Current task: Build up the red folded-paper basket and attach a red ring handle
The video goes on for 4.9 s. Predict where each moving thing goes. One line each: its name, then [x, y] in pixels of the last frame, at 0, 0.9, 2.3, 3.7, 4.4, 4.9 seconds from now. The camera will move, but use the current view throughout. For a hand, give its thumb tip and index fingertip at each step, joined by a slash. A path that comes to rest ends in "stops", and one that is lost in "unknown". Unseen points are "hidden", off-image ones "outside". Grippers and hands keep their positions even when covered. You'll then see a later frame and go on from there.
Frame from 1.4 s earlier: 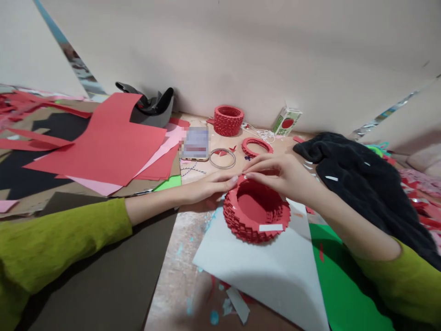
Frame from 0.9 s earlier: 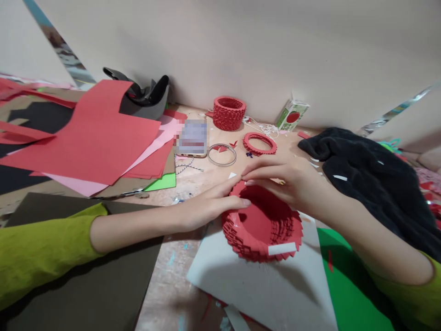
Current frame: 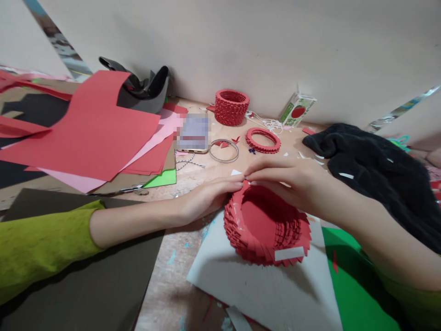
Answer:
right hand: [259, 178]/[244, 189] [258, 182]/[248, 189] [250, 187]/[250, 182] [252, 182]/[247, 186] [258, 183]/[252, 186] [261, 181]/[252, 188]

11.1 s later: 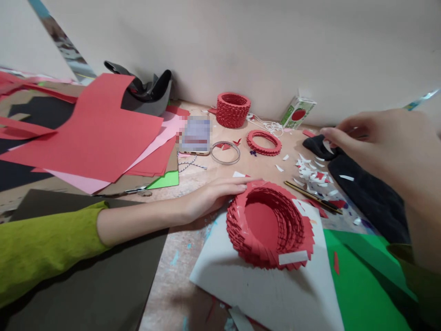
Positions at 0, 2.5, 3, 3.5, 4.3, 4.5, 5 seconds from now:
left hand: [251, 189]/[273, 185] [252, 188]/[278, 185] [254, 189]/[279, 186] [246, 174]/[269, 172] [250, 178]/[270, 180] stops
right hand: [322, 136]/[333, 147] [285, 194]/[268, 189] [283, 186]/[277, 193] [276, 179]/[266, 181] [265, 179]/[258, 184] stops

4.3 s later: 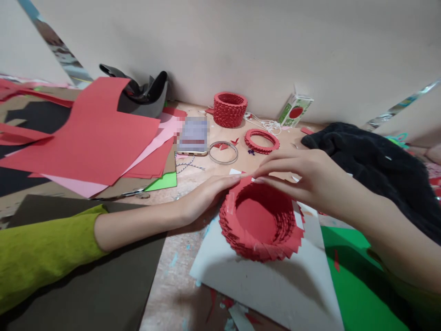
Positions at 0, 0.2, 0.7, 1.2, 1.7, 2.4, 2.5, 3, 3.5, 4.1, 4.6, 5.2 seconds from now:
left hand: [247, 177]/[267, 179] [248, 177]/[268, 180] [248, 180]/[270, 181] [247, 182]/[263, 187] [248, 181]/[265, 187] stops
right hand: [262, 178]/[255, 183] [264, 177]/[255, 186] [262, 178]/[256, 186] [260, 178]/[256, 187] [261, 178]/[254, 185] [252, 185]/[253, 182] [252, 183]/[254, 182] [261, 178]/[254, 184] [261, 179]/[256, 188] stops

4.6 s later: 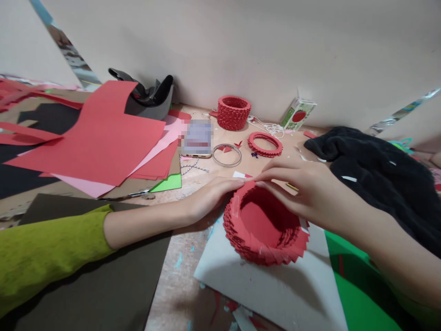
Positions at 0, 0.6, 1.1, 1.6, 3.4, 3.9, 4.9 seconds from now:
left hand: [254, 185]/[271, 191] [251, 184]/[272, 189] [251, 186]/[272, 189] [251, 187]/[272, 192] [239, 164]/[263, 173] [248, 173]/[269, 175] [252, 181]/[271, 186]
right hand: [265, 183]/[257, 189] [265, 184]/[259, 188] [266, 179]/[268, 187] [266, 180]/[261, 186] unknown

